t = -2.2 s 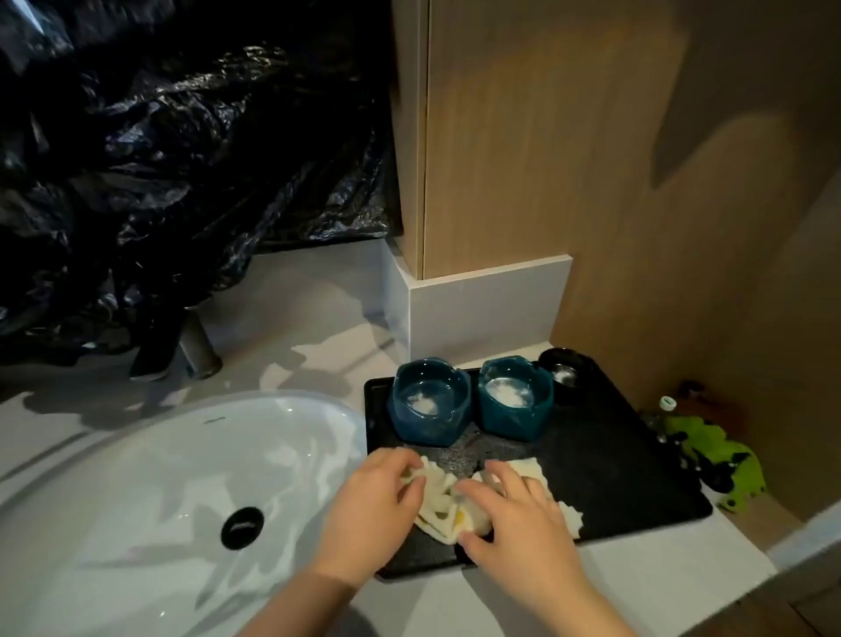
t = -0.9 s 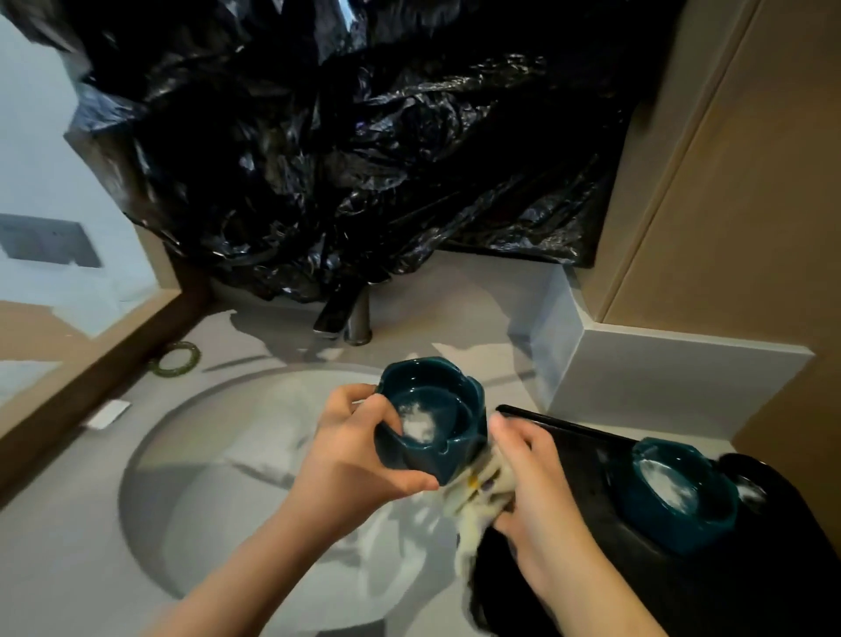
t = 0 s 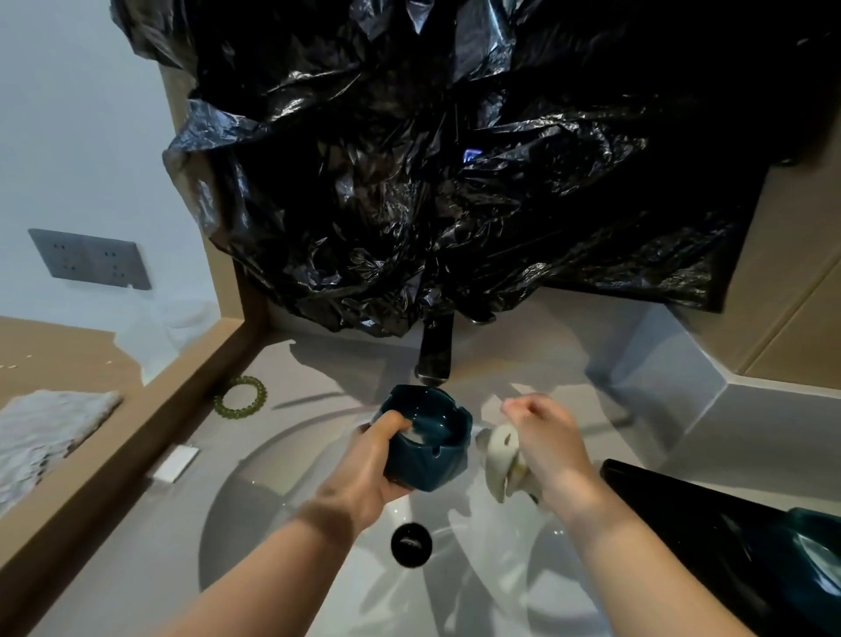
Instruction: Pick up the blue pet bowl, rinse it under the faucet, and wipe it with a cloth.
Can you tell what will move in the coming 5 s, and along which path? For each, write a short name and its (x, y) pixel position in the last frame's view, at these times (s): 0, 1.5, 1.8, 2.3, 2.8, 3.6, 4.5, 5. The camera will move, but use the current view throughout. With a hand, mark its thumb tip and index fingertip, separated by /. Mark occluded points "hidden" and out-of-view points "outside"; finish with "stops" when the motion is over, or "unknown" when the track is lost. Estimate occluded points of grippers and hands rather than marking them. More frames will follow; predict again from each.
blue ceramic pet bowl: (426, 437) (416, 460) (414, 494) (422, 491) (430, 473) (404, 472) (392, 496) (390, 489)
cream patterned cloth: (506, 462) (475, 422) (515, 450) (487, 507) (477, 507) (440, 469) (451, 459) (407, 481)
left hand: (412, 421)/(419, 416) (410, 443)/(393, 440) (407, 474)/(389, 470) (427, 497)/(408, 449) (423, 508)/(427, 440) (405, 468)/(394, 440) (384, 470)/(369, 457) (392, 459)/(379, 453)
right hand: (508, 403)/(498, 415) (496, 394)/(503, 387) (522, 442)/(536, 433) (503, 508)/(510, 497) (494, 499)/(506, 501) (426, 477)/(441, 469) (450, 422)/(456, 429) (421, 441)/(416, 463)

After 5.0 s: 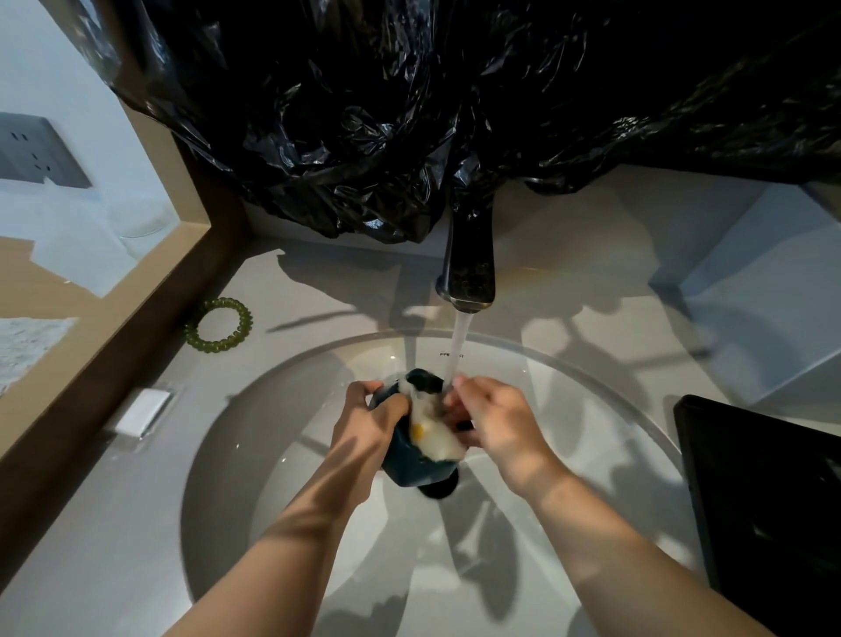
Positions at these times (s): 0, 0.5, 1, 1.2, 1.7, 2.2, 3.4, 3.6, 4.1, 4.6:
blue ceramic pet bowl: (413, 433) (413, 436) (418, 436) (418, 435) (427, 441) (432, 444) (439, 451) (432, 421) (439, 449) (433, 460)
cream patterned cloth: (432, 423) (433, 439) (481, 426) (515, 400) (491, 421) (452, 428) (444, 431) (442, 467) (448, 426) (450, 457)
left hand: (412, 397)/(396, 387) (414, 399)/(399, 389) (416, 407)/(397, 388) (419, 404)/(397, 387) (423, 412)/(405, 399) (429, 423)/(415, 398) (436, 425)/(428, 391) (425, 413)/(409, 369) (435, 429)/(438, 397) (426, 442)/(430, 415)
right hand: (448, 375)/(443, 403) (434, 422)/(426, 430) (548, 320)/(547, 352) (623, 285)/(611, 309) (521, 337)/(519, 364) (446, 403)/(464, 392) (449, 402)/(446, 400) (441, 444)/(438, 455) (455, 407)/(451, 408) (459, 430)/(466, 428)

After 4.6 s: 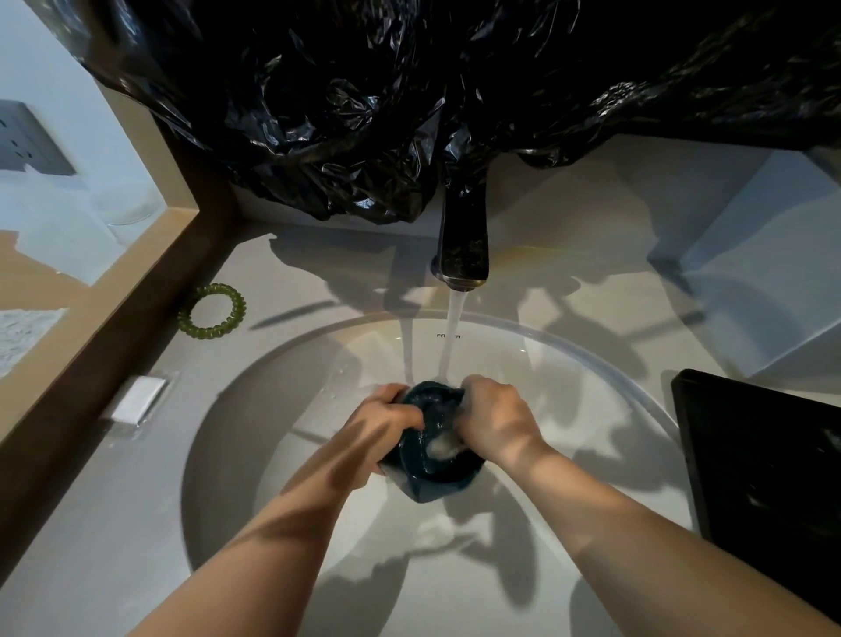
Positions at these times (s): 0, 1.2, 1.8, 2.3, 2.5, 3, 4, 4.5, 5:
blue ceramic pet bowl: (431, 440) (442, 447) (444, 430) (433, 410) (438, 442) (430, 409) (446, 428) (436, 418) (434, 402)
cream patterned cloth: (448, 437) (433, 376) (454, 402) (452, 413) (456, 415) (437, 441) (464, 388) (460, 406) (448, 430)
left hand: (423, 423)/(427, 396) (428, 411)/(437, 384) (425, 407)/(438, 371) (430, 408)/(417, 369) (433, 422)/(434, 402) (414, 396)/(410, 375) (424, 406)/(431, 379) (417, 402)/(418, 370) (407, 394)/(403, 364)
right hand: (457, 410)/(464, 408) (443, 391)/(430, 371) (459, 379)/(455, 375) (447, 408)/(456, 402) (452, 391)/(451, 382) (443, 434)/(431, 427) (462, 385)/(462, 364) (465, 402)/(462, 400) (442, 436)/(443, 435)

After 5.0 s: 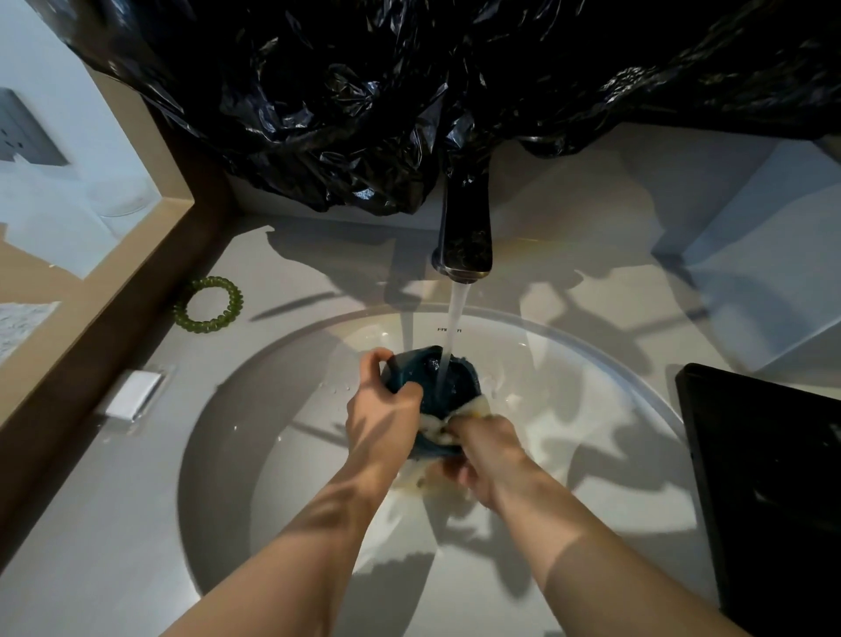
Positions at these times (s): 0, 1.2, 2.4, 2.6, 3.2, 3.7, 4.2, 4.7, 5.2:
blue ceramic pet bowl: (435, 397) (437, 417) (434, 423) (428, 429) (425, 422) (440, 430) (426, 439) (434, 424) (436, 415)
cream patterned cloth: (449, 426) (440, 390) (473, 404) (463, 387) (481, 401) (472, 404) (468, 430) (461, 381) (457, 369)
left hand: (408, 389)/(404, 358) (437, 361)/(438, 374) (430, 376)/(435, 379) (442, 376)/(445, 379) (412, 381)/(413, 369) (434, 397)/(435, 370) (424, 399)/(417, 385) (420, 388)/(406, 372) (414, 380)/(403, 367)
right hand: (443, 432)/(444, 430) (390, 474)/(409, 439) (403, 484)/(439, 477) (398, 453)/(424, 408) (503, 353)/(494, 364) (464, 400)/(460, 373) (480, 349)/(477, 354) (483, 300)/(480, 302) (435, 387)/(452, 382)

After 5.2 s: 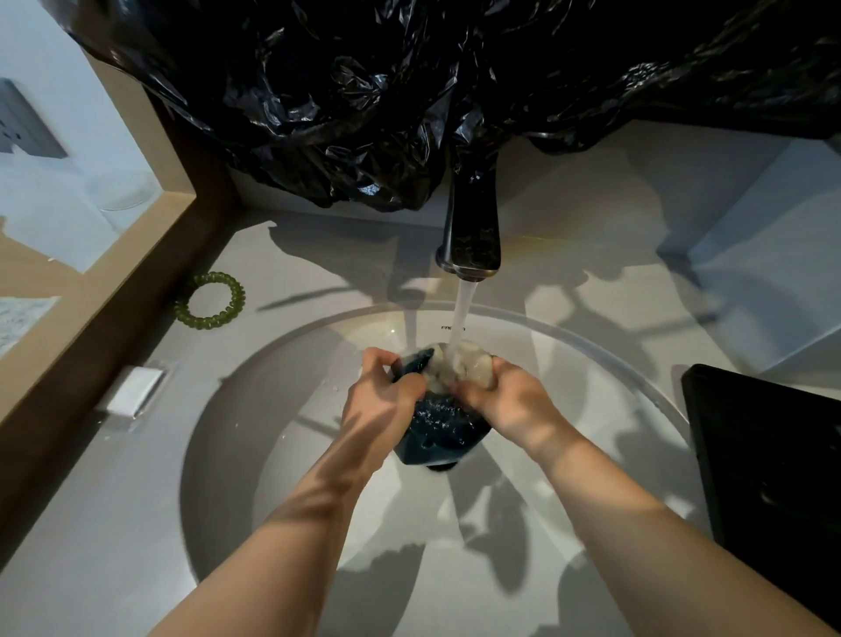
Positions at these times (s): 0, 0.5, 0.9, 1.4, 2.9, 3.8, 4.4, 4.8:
blue ceramic pet bowl: (440, 414) (438, 398) (436, 405) (424, 386) (428, 424) (410, 431) (431, 423) (439, 409)
cream patterned cloth: (461, 368) (472, 407) (467, 392) (454, 427) (440, 437) (407, 377) (484, 431) (492, 414)
left hand: (418, 379)/(407, 365) (428, 384)/(415, 357) (431, 387)/(418, 363) (409, 378)/(392, 360) (433, 384)/(440, 400) (410, 354)/(441, 369) (430, 345)/(436, 379) (415, 337)/(439, 364)
right hand: (439, 386)/(456, 381) (453, 412)/(453, 421) (462, 383)/(461, 355) (444, 416)/(436, 412) (410, 479)/(437, 456) (397, 375)/(386, 371) (453, 332)/(437, 356) (468, 341)/(451, 352)

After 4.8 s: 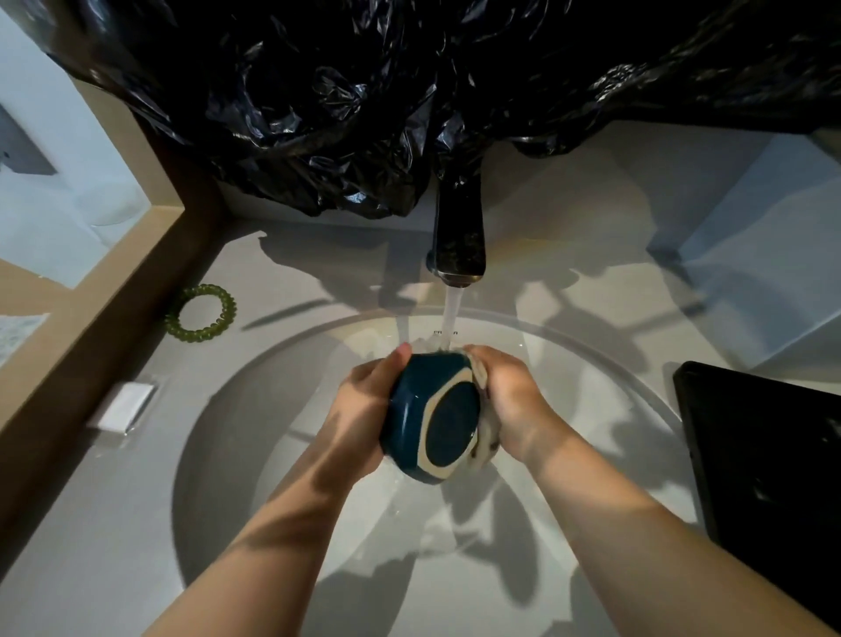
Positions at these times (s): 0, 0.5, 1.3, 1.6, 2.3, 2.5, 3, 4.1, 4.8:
blue ceramic pet bowl: (432, 415) (404, 389) (405, 388) (425, 409) (402, 373) (406, 371) (422, 399) (426, 397) (416, 377)
cream patterned cloth: (485, 418) (407, 403) (412, 402) (446, 360) (406, 418) (412, 403) (422, 393) (453, 428) (424, 464)
left hand: (406, 343)/(431, 369) (388, 348)/(427, 363) (378, 347)/(417, 363) (409, 336)/(430, 361) (365, 338)/(402, 356) (377, 344)/(420, 358) (410, 358)/(444, 358) (400, 334)/(430, 357) (381, 340)/(422, 352)
right hand: (460, 345)/(443, 357) (412, 368)/(404, 331) (417, 392)/(418, 349) (446, 334)/(425, 340) (419, 385)/(418, 365) (430, 369)/(435, 326) (430, 345)/(426, 311) (448, 349)/(435, 335) (448, 378)/(431, 367)

